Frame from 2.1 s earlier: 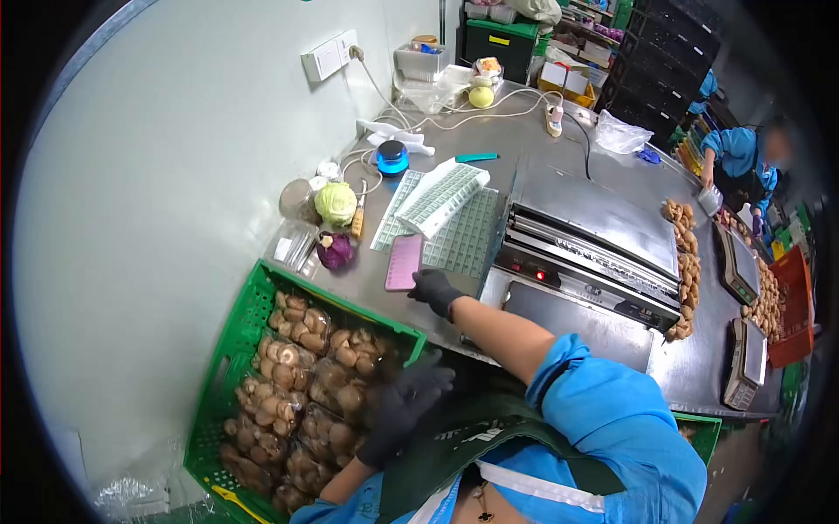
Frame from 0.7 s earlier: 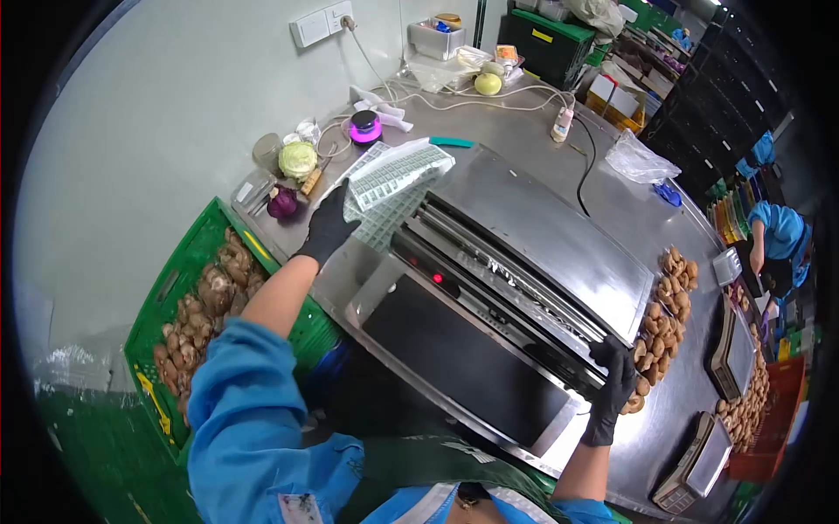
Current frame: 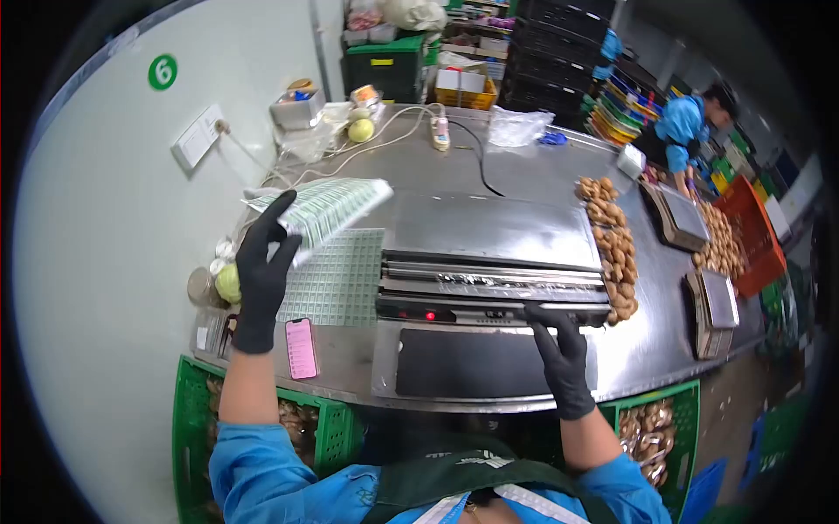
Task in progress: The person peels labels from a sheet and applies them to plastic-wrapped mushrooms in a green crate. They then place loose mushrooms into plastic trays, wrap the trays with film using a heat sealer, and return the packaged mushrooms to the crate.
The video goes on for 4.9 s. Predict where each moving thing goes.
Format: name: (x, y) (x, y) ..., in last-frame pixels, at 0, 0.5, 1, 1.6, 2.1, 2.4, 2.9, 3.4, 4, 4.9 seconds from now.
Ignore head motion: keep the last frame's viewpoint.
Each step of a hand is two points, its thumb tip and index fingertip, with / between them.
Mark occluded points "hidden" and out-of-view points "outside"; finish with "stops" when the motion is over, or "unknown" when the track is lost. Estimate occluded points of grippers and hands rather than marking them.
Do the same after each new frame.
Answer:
sheet of green and white labels: (328, 210) (605, 395) (627, 469) (639, 492) (656, 493) (643, 511) outside (616, 477) (596, 481) (579, 478)
left hand: (299, 243)/(286, 198) (659, 410)/(681, 366) (676, 468)/(688, 461) (686, 474)/(688, 470) (695, 498)/(702, 494) (693, 494)/(691, 492) (688, 506)/(687, 503) (691, 465)/(686, 460) (684, 461)/(673, 455) (659, 456)/(645, 452)
right hand: (534, 330)/(533, 310) (668, 434)/(683, 415) (667, 499)/(675, 491) (680, 516)/(692, 507) (689, 511)/(695, 504) (691, 511)/(704, 501) (692, 511)/(692, 510) outside (640, 517)/(645, 518) (663, 475)/(674, 466)

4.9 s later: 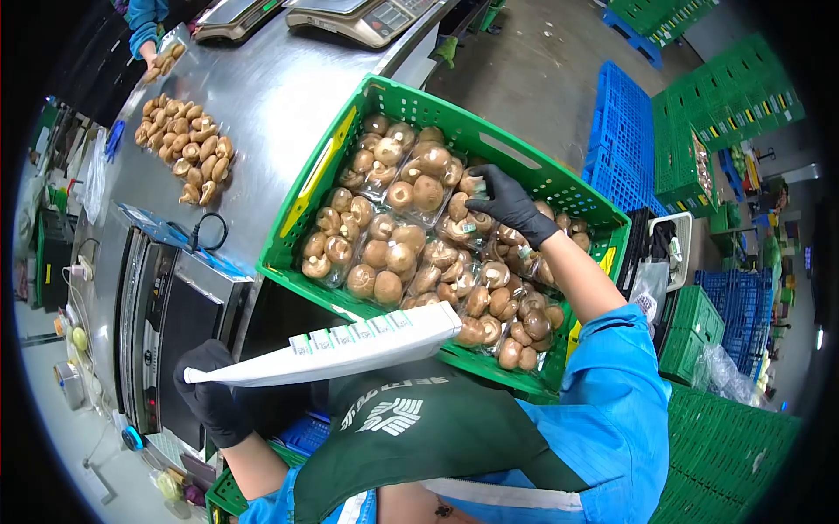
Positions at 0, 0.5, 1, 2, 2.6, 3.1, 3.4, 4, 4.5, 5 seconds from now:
sheet of green and white labels: (334, 351) (309, 357) (298, 360) (274, 361) (289, 375) (311, 378) (293, 400) (301, 390) (327, 370) (368, 360)
left hand: (210, 377)/(214, 373) (201, 392)/(209, 392) (199, 396)/(207, 392) (215, 380)/(217, 365) (230, 368)/(223, 354) (222, 377)/(219, 368) (201, 396)/(200, 389) (205, 382)/(204, 373) (222, 345)/(220, 333) (267, 325)/(264, 307)
right hand: (467, 202)/(468, 176) (417, 181)/(423, 141) (417, 200)/(425, 200) (323, 365)/(294, 325) (300, 355)/(301, 332) (295, 239)/(305, 238) (321, 262)/(327, 252) (407, 285)/(414, 267) (471, 328)/(469, 315) (448, 362)/(434, 330)

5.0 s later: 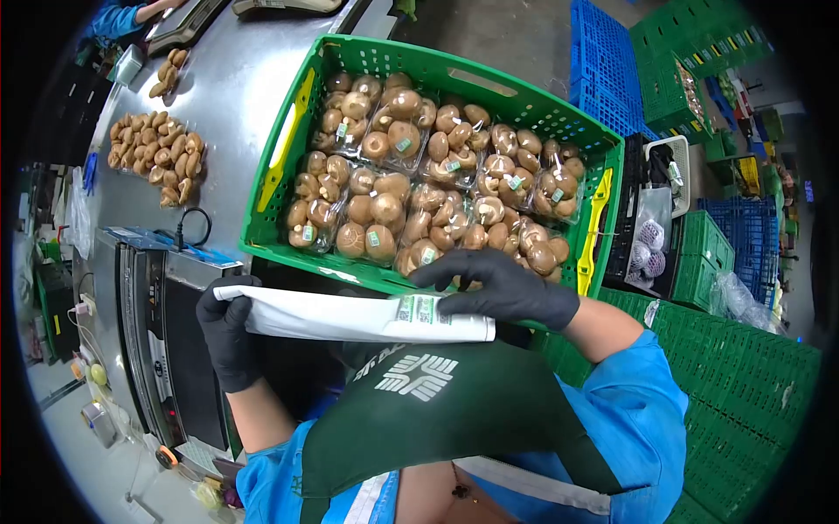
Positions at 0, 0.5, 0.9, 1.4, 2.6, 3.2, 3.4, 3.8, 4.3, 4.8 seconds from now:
sheet of green and white labels: (357, 316) (364, 280) (379, 302) (386, 293) outside outside outside outside stops
left hand: (248, 299)/(243, 281) (370, 294)/(362, 245) (375, 285)/(367, 277) (369, 258)/(373, 251) outside outside outside outside outside outside
right hand: (443, 304)/(422, 271) (424, 291)/(416, 264) (429, 292)/(429, 250) (480, 268)/(485, 254) (241, 505)/(240, 502) (278, 502)/(277, 501) (272, 510)/(271, 512) (274, 515)/(275, 521) outside outside

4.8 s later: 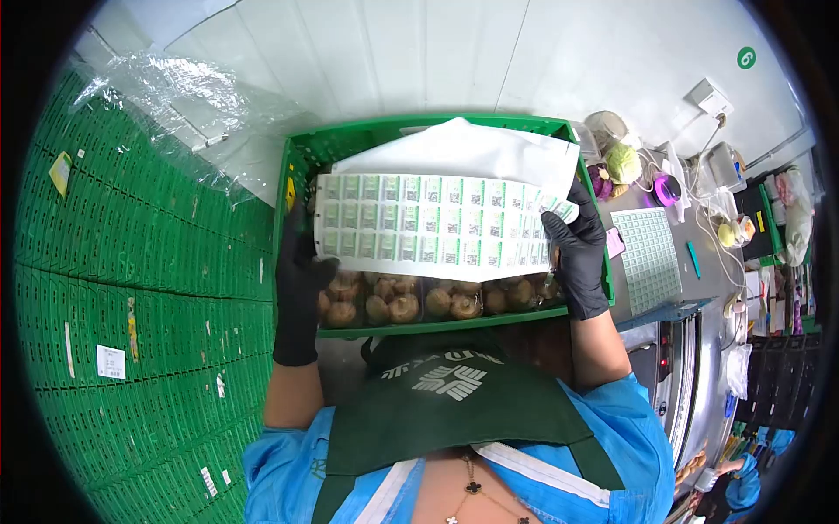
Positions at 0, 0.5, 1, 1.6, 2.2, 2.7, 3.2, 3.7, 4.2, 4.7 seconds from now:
sheet of green and white labels: (443, 210) (394, 236) (402, 216) (420, 220) (404, 288) (413, 299) (362, 349) (345, 367) (322, 387) (304, 392)
left hand: (341, 262)/(303, 198) (311, 276)/(273, 224) (305, 281)/(296, 228) (301, 258)/(294, 230) (270, 274)/(266, 264) (285, 268)/(285, 259) (250, 337)/(244, 333) (240, 382)/(234, 380) (237, 416)/(232, 415) (234, 428)/(229, 429)
right hand: (541, 220)/(559, 177) (516, 231)/(548, 162) (508, 212)/(515, 166) (519, 225)/(519, 197) (504, 248)/(501, 249) (467, 274)/(478, 256) (488, 199)/(500, 187) (445, 191)/(451, 176) (388, 197)/(388, 175) (348, 200)/(353, 179)

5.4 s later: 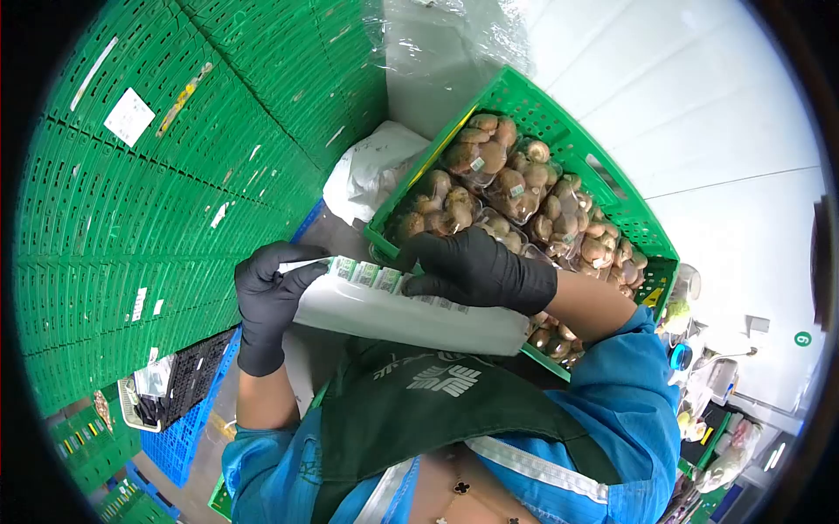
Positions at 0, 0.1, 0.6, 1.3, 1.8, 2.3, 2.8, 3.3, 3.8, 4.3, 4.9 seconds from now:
sheet of green and white labels: (400, 309) (405, 313) (354, 342) (387, 335) (420, 326) (705, 222) (652, 410) (655, 418) stops
left hand: (326, 269)/(315, 257) (328, 268)/(321, 256) (261, 300)/(253, 293) (300, 272)/(297, 261) (354, 240)/(360, 228) (752, 325)/(762, 321) (610, 477)/(623, 484) outside outside (615, 517)/(619, 507) (607, 507)/(606, 513)
right hand: (415, 291)/(405, 265) (419, 292)/(410, 271) (418, 246)/(428, 235) (509, 314)/(513, 298) (559, 341)/(561, 330) (611, 413)/(615, 404) outside outside outside outside outside

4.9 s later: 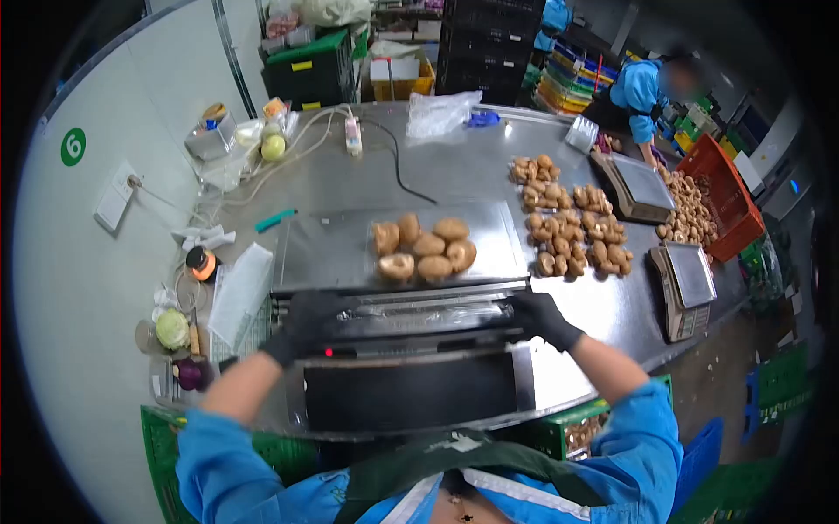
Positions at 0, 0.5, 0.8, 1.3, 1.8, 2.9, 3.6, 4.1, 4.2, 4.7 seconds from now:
clear tray of mushrooms: (423, 249) (424, 259) (425, 290) (431, 377) (425, 446) (645, 407) hidden hidden hidden hidden
clear tray of mushrooms: (560, 258) (560, 258) (560, 258) (560, 258) (560, 258) (560, 258) (572, 259) (589, 312) (593, 311) (449, 247)
left hand: (344, 316)/(355, 300) (371, 234)/(376, 223) (370, 268)/(373, 263) (368, 372)/(374, 377) (381, 448)/(389, 442) (550, 412)/(556, 412) (566, 382)/(567, 379) (592, 325)/(572, 289) (596, 329)/(586, 290) (449, 258)/(431, 217)
right hand: (506, 308)/(501, 295) (462, 222)/(454, 216) (473, 253)/(467, 248) (481, 350)/(477, 362) (458, 432)/(446, 433) (654, 407)/(660, 425) (560, 265)/(570, 244) (601, 308)/(613, 297) (602, 309)/(612, 298) (467, 247)/(489, 218)

